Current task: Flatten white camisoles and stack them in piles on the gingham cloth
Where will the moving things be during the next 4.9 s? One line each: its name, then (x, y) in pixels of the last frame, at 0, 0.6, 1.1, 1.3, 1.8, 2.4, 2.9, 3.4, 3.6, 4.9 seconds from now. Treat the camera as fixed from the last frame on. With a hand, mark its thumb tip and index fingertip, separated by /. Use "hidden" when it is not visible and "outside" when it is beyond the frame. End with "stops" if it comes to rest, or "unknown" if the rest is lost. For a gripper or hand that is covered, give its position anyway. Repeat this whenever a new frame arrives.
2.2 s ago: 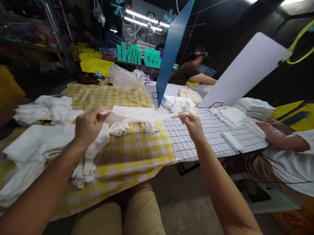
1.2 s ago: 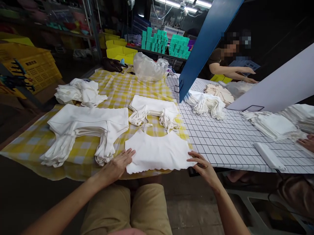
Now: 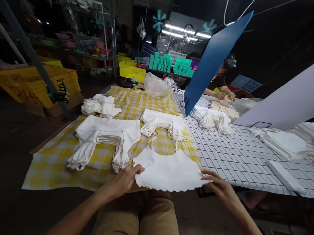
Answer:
white scalloped camisole: (169, 172) (146, 139) (135, 89) (133, 91) (118, 91) (97, 109) (111, 125) (114, 124) (110, 126) (110, 126)
right hand: (206, 181)/(201, 180) (204, 134)/(203, 135) (187, 76)/(187, 85) (182, 78)/(181, 85) (168, 79)/(168, 88) (141, 100)/(142, 107) (140, 121)/(140, 124) (137, 122)/(138, 119) (133, 125)/(134, 123) (181, 118)/(179, 116)

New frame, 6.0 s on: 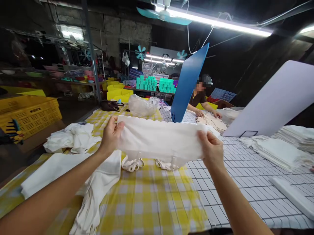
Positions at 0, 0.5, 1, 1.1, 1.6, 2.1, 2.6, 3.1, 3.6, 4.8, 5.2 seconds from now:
white scalloped camisole: (161, 139) (157, 205) (157, 192) (158, 192) (155, 191) (154, 195) (153, 198) (152, 201) (154, 198) (154, 196) (154, 195)
left hand: (124, 123)/(121, 123) (120, 183)/(121, 180) (122, 179)/(125, 170) (124, 191)/(128, 181) outside outside outside outside (136, 234)/(135, 227) (132, 181)/(132, 184) (132, 180)/(130, 186)
right hand: (199, 132)/(196, 135) (187, 184)/(189, 186) (185, 176)/(185, 172) (189, 187)/(188, 183) outside outside outside outside outside/(175, 222) (175, 186)/(175, 187) (176, 185)/(175, 187)

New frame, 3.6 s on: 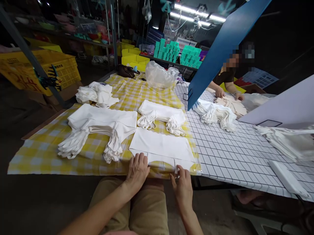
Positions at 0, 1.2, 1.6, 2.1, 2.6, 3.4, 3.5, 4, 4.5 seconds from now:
white scalloped camisole: (162, 148) (162, 148) (161, 147) (163, 148) (163, 148) (164, 148) (163, 147) (161, 149) (165, 154)
left hand: (146, 165)/(146, 162) (145, 136)/(145, 137) (145, 135)/(144, 138) (147, 136)/(144, 140) (141, 148)/(138, 153) (141, 143)/(142, 145) (139, 135)/(140, 135) (140, 135)/(137, 136) (139, 137)/(140, 136)
right hand: (173, 173)/(175, 166) (180, 145)/(179, 147) (181, 145)/(180, 147) (185, 148)/(186, 146) (190, 161)/(188, 158) (193, 164)/(191, 161) (193, 152)/(192, 150) (186, 145)/(188, 147) (193, 146)/(190, 148)

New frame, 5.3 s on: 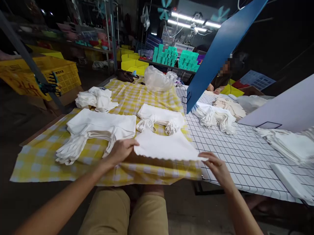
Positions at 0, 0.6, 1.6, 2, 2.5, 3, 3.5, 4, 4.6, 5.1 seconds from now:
white scalloped camisole: (166, 148) (164, 161) (79, 132) (104, 122) (107, 122) (101, 118) stops
white scalloped camisole: (161, 115) (161, 115) (161, 115) (161, 115) (161, 115) (161, 115) (162, 115) (161, 114) (161, 114) (168, 108)
left hand: (133, 145)/(139, 144) (127, 166)/(138, 167) unknown
right hand: (202, 159)/(199, 157) (198, 177)/(194, 175) (145, 124)/(146, 129) (134, 112)/(134, 118) (134, 116)/(135, 119) (158, 112)/(159, 110) (180, 114)/(181, 116) (180, 114)/(183, 114) (180, 116)/(176, 114) (192, 110)/(189, 109)

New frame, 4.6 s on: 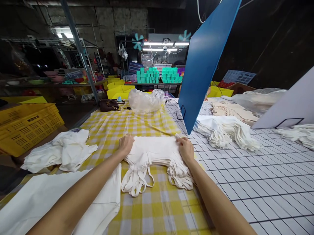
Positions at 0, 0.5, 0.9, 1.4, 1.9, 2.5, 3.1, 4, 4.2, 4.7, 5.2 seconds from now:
white scalloped camisole: (156, 148) (162, 145) (204, 208) outside outside outside outside outside outside outside outside
left hand: (133, 140)/(133, 140) (133, 131)/(133, 131) (116, 137)/(112, 136) (122, 211)/(124, 211) (131, 226)/(133, 208) (131, 225)/(133, 209) (131, 225)/(133, 209) (129, 226)/(134, 211) (128, 227)/(132, 210) (124, 223)/(117, 222) (125, 229)/(120, 234)
right hand: (182, 143)/(176, 140) (196, 138)/(191, 136) (294, 168)/(275, 153) (223, 223)/(213, 206) outside outside/(210, 234) outside outside outside/(228, 214) (213, 213)/(217, 216) (217, 223)/(215, 218)

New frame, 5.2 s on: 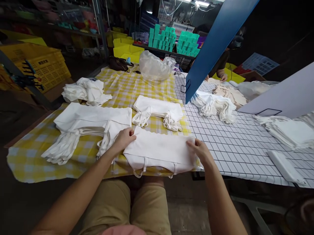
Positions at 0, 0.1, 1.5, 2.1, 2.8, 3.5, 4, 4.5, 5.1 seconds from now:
white scalloped camisole: (161, 150) (161, 150) (162, 163) (161, 150) stops
left hand: (135, 137)/(132, 138) (138, 134)/(135, 133) (124, 159)/(134, 161) (135, 130)/(136, 131) (146, 162)/(143, 160) (144, 145)/(145, 146) (147, 141)/(147, 142) stops
right hand: (186, 141)/(186, 142) (190, 141)/(189, 141) (202, 174)/(198, 172) (187, 140)/(187, 144) (152, 157)/(150, 155) (151, 149)/(149, 151) (155, 145)/(152, 146) (180, 162)/(181, 164) (174, 160)/(176, 160)

